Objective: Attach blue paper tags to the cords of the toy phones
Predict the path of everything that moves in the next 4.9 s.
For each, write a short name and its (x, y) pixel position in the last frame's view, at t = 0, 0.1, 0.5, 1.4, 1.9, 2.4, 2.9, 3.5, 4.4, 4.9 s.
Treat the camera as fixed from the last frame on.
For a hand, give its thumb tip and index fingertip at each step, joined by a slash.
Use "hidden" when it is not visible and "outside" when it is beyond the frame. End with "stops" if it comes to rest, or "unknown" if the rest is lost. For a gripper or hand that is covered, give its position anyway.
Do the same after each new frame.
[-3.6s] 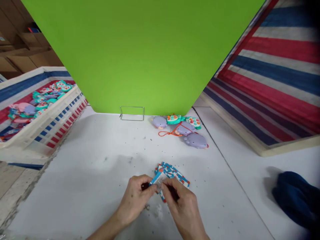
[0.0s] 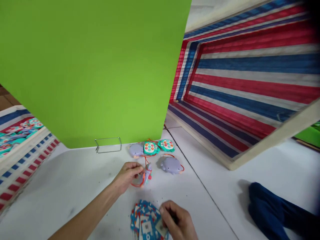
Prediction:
purple toy phone with red cord: (147, 173) (137, 184) (109, 213) (95, 221) (111, 212) (110, 208) (103, 209) (100, 211) (96, 215) (103, 212)
blue paper tag: (161, 228) (152, 221) (115, 239) (110, 237) (115, 230) (113, 217) (115, 232) outside outside outside
left hand: (145, 169)/(144, 173) (136, 175)/(136, 180) (114, 204)/(114, 210) (100, 220)/(105, 231) (109, 214)/(111, 223) (107, 213)/(108, 222) (114, 212)/(115, 225) (114, 217)/(117, 225) (112, 220)/(117, 224) (112, 225)/(119, 232)
right hand: (160, 207)/(164, 222) (150, 200)/(154, 215) (117, 214)/(118, 229) (113, 229)/(113, 221) unknown

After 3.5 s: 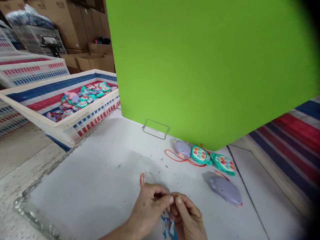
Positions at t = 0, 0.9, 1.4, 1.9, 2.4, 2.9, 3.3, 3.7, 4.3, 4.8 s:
purple toy phone with red cord: (168, 189) (164, 189) (165, 189) (165, 189) (125, 184) hidden hidden hidden hidden hidden
blue paper tag: (165, 217) (164, 216) (165, 222) (165, 222) (122, 167) hidden hidden hidden hidden hidden
left hand: (172, 199)/(174, 208) (170, 200)/(174, 207) (166, 203)/(170, 213) (165, 201)/(164, 210) (117, 150)/(119, 158) (138, 239)/(143, 231) outside outside unknown
right hand: (175, 199)/(172, 200) (172, 201)/(170, 192) (169, 204)/(172, 218) (167, 202)/(171, 216) unknown

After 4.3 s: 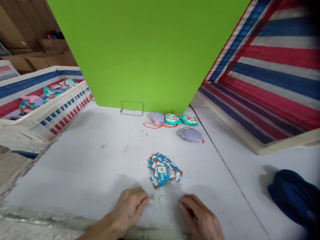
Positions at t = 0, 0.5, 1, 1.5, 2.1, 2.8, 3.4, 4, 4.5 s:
blue paper tag: (162, 173) (162, 173) (162, 173) (162, 173) (155, 177) (158, 170) (155, 171) (154, 176) (161, 187)
right hand: (182, 205)/(179, 207) (198, 202)/(198, 204) unknown

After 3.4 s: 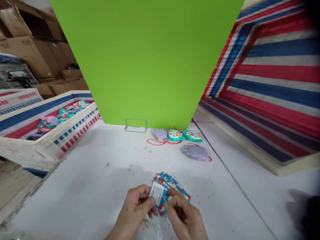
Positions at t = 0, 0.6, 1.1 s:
blue paper tag: (158, 194) (158, 200) (168, 215)
left hand: (159, 199)/(158, 203) (154, 204)/(155, 211) (158, 203)/(162, 216)
right hand: (164, 201)/(167, 217) (163, 204)/(169, 219) (168, 211)/(175, 224)

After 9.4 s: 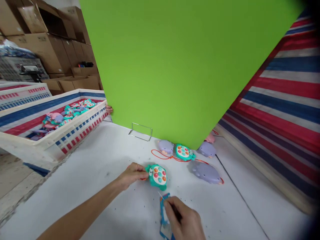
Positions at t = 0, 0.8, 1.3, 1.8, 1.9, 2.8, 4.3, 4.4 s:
blue paper tag: (165, 210) hidden hidden hidden (139, 203) (142, 223) (144, 227) (143, 225)
teal turtle toy phone: (158, 176) (146, 175) (146, 176) (145, 177) stops
left hand: (149, 175)/(147, 180) (143, 185)/(144, 189) (144, 184)/(140, 191) (138, 179)/(138, 185) (138, 179)/(137, 185) (140, 190)/(139, 195) stops
right hand: (164, 202)/(164, 214) (148, 188)/(145, 195) (145, 188)/(141, 192) (157, 207)/(154, 222) (156, 211)/(154, 226) (155, 220)/(149, 226) (161, 232)/(151, 232) (161, 231)/(151, 234)

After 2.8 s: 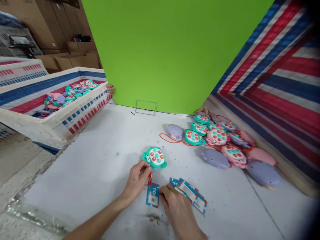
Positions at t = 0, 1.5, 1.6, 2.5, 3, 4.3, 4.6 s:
blue paper tag: (153, 195) (154, 198) (155, 197) (175, 201) (173, 195) (173, 196) (172, 199)
left hand: (152, 168)/(151, 173) (152, 168)/(151, 175) (152, 169)/(151, 175) (150, 169)/(153, 175) (166, 168)/(166, 175) (163, 171)/(164, 178) (159, 173)/(162, 181)
right hand: (166, 193)/(160, 197) (171, 202)/(161, 202) (171, 202)/(162, 203) (176, 189)/(172, 193) (173, 164)/(172, 160) (167, 173)/(167, 163) (163, 174)/(160, 165)

